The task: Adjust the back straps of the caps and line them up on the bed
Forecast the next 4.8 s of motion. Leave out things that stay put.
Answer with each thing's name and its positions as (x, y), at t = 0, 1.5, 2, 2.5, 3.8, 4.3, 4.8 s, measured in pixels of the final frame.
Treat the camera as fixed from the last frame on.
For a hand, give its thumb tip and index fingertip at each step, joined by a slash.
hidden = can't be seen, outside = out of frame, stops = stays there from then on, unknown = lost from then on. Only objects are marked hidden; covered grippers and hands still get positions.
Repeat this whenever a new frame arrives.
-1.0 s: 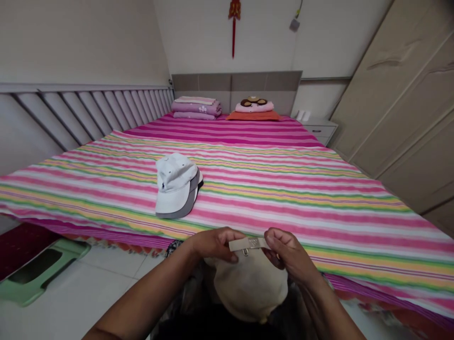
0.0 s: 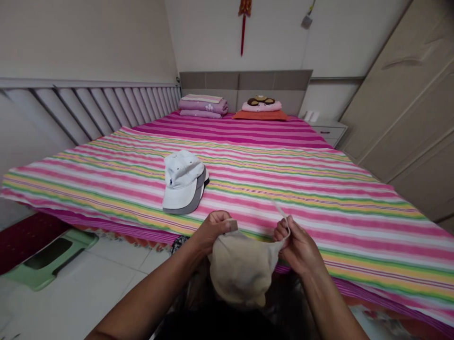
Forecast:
beige baseball cap: (242, 268) (178, 178) (196, 180) (202, 180) (186, 178) stops
left hand: (233, 224)/(226, 228) (161, 174)/(178, 182) (181, 174)/(195, 180) (185, 186)/(193, 187) (174, 207)/(170, 204) (225, 263)/(224, 266) (216, 218)/(210, 237)
right hand: (286, 217)/(284, 228) (195, 179)/(197, 187) (216, 181)/(216, 191) unknown

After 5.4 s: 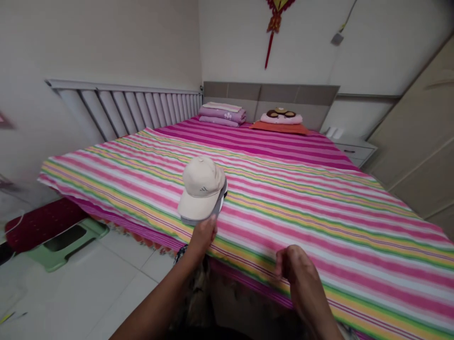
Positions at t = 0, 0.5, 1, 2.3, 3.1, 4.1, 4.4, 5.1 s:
beige baseball cap: (201, 187) (201, 187) (202, 186) (195, 186) (227, 279) (237, 308) (240, 311) (244, 306)
left hand: (215, 215)/(213, 231) (182, 217)/(179, 217) (182, 211)/(179, 216) (180, 207)/(178, 203) (215, 241)/(211, 234) (239, 262)/(243, 249) (249, 267)/(252, 251) (253, 262)/(252, 247)
right hand: (293, 247)/(283, 260) (244, 268)/(250, 281) (242, 272)/(248, 285) (208, 192)/(211, 191) (270, 266)/(243, 260) (299, 270)/(286, 271) (280, 268)/(276, 267) (289, 259)/(282, 268)

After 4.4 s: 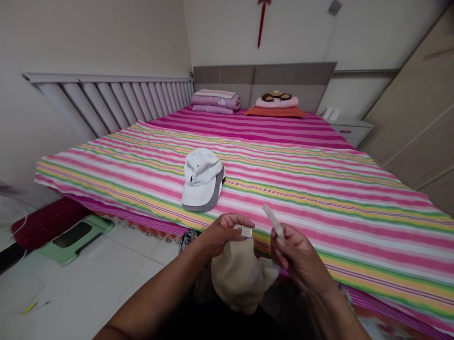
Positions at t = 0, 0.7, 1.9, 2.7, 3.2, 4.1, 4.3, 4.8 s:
beige baseball cap: (240, 272) (244, 268) (242, 270) (241, 268) (241, 266) (239, 270) (238, 269) (240, 259)
left hand: (247, 238)/(250, 225) (251, 233)/(249, 222) (248, 234)/(253, 223) (253, 235)/(251, 211) (248, 220)/(250, 226) (244, 221)/(248, 227) (245, 224)/(245, 234) (236, 209)/(231, 216)
right hand: (275, 235)/(272, 236) (283, 227)/(278, 236) (258, 231)/(262, 244) (255, 229)/(259, 238) (252, 232)/(256, 232) (253, 239)/(249, 230) (251, 239)/(248, 232) (253, 251)/(245, 241)

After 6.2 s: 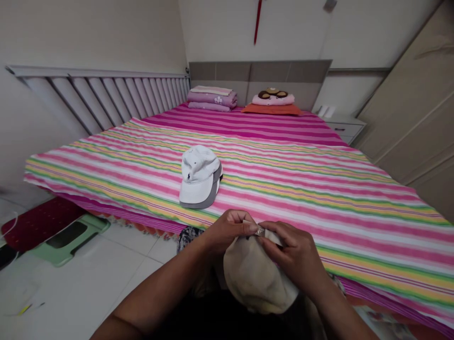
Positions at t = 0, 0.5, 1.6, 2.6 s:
right hand: (261, 237)/(256, 227) (263, 239)/(259, 232) (271, 229)/(266, 247) (262, 232)/(269, 244)

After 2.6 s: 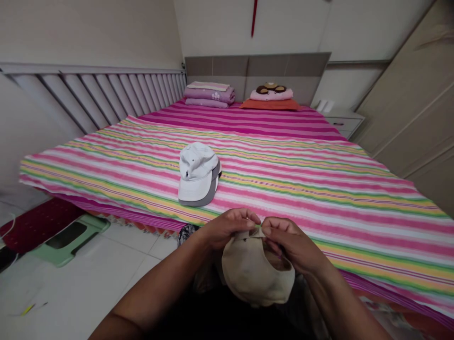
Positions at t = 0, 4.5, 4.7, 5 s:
beige baseball cap: (255, 269) (288, 247) (286, 236) (295, 219)
left hand: (255, 225)/(257, 223) (252, 220)/(259, 215) (251, 214)/(262, 215) (261, 211)/(277, 213)

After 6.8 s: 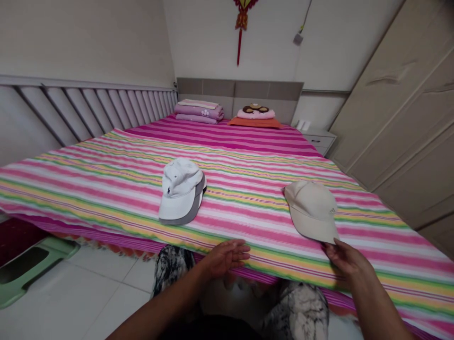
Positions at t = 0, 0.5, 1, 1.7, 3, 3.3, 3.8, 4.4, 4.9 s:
white baseball cap with dark logo: (179, 188) (179, 188) (179, 188) (186, 168) (242, 255) (253, 259) (252, 263) (253, 298) (252, 315)
left hand: (238, 245)/(243, 243) (205, 231)/(208, 230) (165, 220)/(166, 221) (182, 208)/(177, 193) unknown

